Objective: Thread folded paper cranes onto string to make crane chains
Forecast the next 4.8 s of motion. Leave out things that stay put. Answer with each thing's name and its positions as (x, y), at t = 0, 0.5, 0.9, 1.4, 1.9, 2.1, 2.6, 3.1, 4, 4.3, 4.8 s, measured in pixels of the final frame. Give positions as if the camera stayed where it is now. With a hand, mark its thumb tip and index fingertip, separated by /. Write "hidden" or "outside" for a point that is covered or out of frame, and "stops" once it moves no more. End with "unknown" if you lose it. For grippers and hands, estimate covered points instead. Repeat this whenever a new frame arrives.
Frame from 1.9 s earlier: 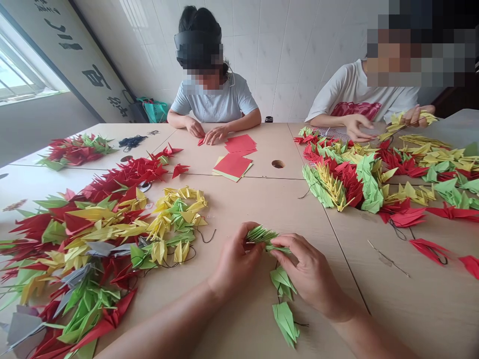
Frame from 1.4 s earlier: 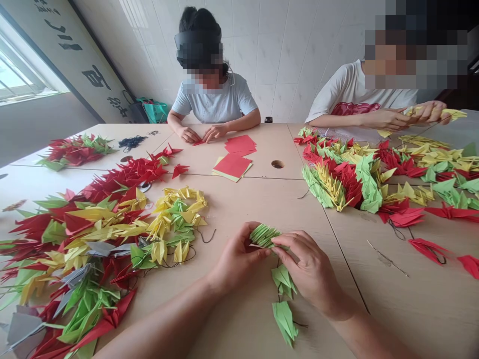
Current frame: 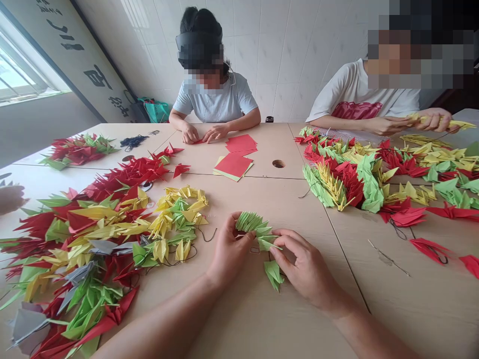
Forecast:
green paper crane chain: (260, 232) (266, 236) (266, 238) (257, 230) (256, 229) (263, 233) (267, 234) (263, 231) (263, 233) (267, 236) (273, 234)
left hand: (258, 231)/(251, 221) (268, 242)/(262, 228) (272, 243)/(261, 231) (260, 232)/(251, 223) (258, 231)/(250, 222) (266, 238)/(256, 225) (271, 246)/(261, 229) (265, 240)/(256, 224) (269, 244)/(259, 231) (274, 248)/(264, 234) (263, 234)/(264, 227)
right hand: (275, 247)/(273, 251) (278, 244)/(284, 253) (275, 243)/(282, 247) (268, 255)/(274, 253) (270, 250)/(267, 257) (275, 242)/(275, 250) (273, 243)/(282, 247) (282, 240)/(276, 227) (277, 240)/(272, 246) (273, 243)/(267, 243) (278, 240)/(274, 240)

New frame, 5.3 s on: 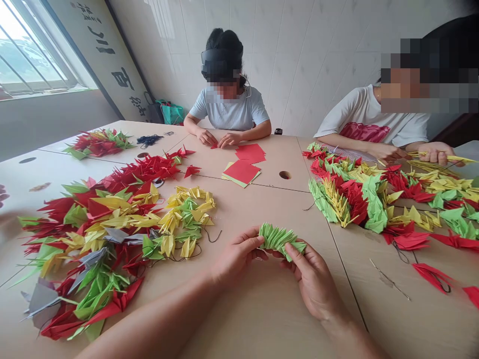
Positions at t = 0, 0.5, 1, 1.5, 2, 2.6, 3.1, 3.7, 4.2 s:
green paper crane chain: (281, 239) (280, 239) (279, 239) (273, 244) (271, 244) (266, 239) (268, 242) (268, 242) (272, 243)
left hand: (267, 237)/(277, 234) (268, 237)/(274, 231) (271, 244)/(272, 236) (275, 254)/(270, 245) (278, 257)/(276, 249) (271, 245)/(269, 243) (274, 250)/(272, 244) (271, 242)/(272, 242) (269, 242)/(271, 242)
right hand: (285, 242)/(278, 238) (285, 244)/(278, 239) (284, 243)/(277, 241) (277, 250)/(276, 247) (278, 250)/(281, 247) (280, 250)/(284, 250) (283, 247)/(287, 241) (280, 248)/(278, 243) (281, 248)/(279, 247)

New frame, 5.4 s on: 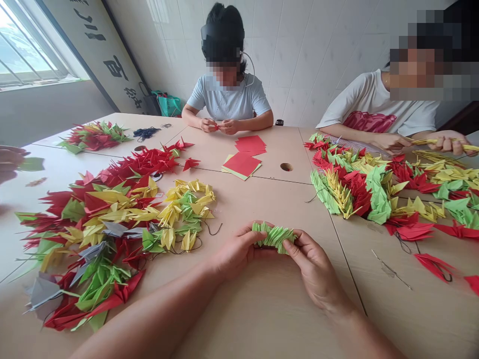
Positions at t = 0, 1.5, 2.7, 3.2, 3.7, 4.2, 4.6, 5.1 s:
left hand: (269, 232)/(272, 229) (267, 229)/(281, 227) (278, 243)/(280, 225) (280, 245)/(281, 246) (284, 251)/(275, 241) (272, 235)/(269, 233) (276, 244)/(273, 237) (271, 235)/(271, 234)

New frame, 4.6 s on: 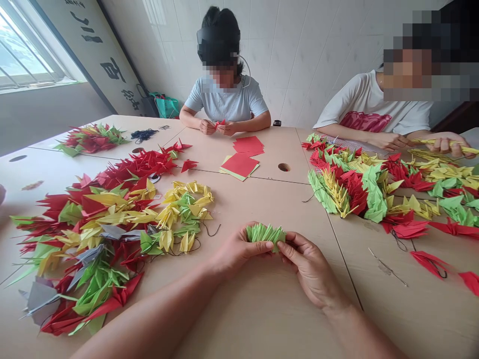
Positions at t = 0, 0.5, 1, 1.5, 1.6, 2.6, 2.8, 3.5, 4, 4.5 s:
green paper crane chain: (266, 234) (266, 234) (269, 234) (271, 233) (271, 233) (270, 234) (270, 236) (272, 237) (272, 239) (275, 240)
left hand: (274, 244)/(271, 237) (269, 236)/(269, 235) (268, 232)/(269, 232) (267, 232)/(265, 230) (266, 230)/(265, 229) (266, 229)/(266, 228) (267, 229)/(267, 229) (268, 231)/(267, 235) (271, 234)/(268, 239) (266, 239)/(276, 229)
right hand: (278, 241)/(275, 238) (278, 240)/(275, 230) (281, 241)/(281, 235) (283, 238)/(282, 234) (284, 237)/(284, 233) (278, 242)/(277, 238) (277, 244)/(278, 242) (277, 242)/(274, 234) (277, 243)/(273, 236) (282, 241)/(279, 237)

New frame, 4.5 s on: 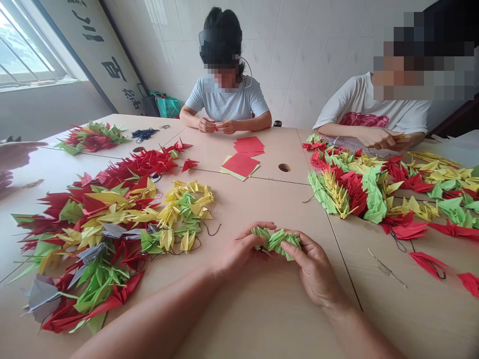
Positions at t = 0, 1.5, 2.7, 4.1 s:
green paper crane chain: (275, 240) (283, 243) (276, 231) (281, 253)
left hand: (266, 239)/(276, 229) (277, 242)/(275, 246) (249, 223)/(251, 214) (283, 285)/(301, 250)
right hand: (282, 241)/(279, 237) (281, 239)/(282, 241) (300, 233)/(305, 213) (317, 337)/(299, 296)

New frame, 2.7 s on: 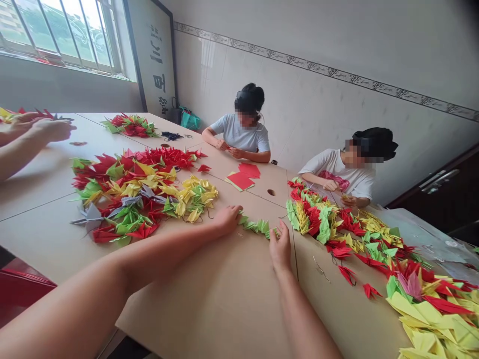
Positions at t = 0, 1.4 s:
left hand: (240, 216)/(243, 212) (255, 254)/(270, 237)
right hand: (272, 228)/(278, 220) (268, 293)/(262, 265)

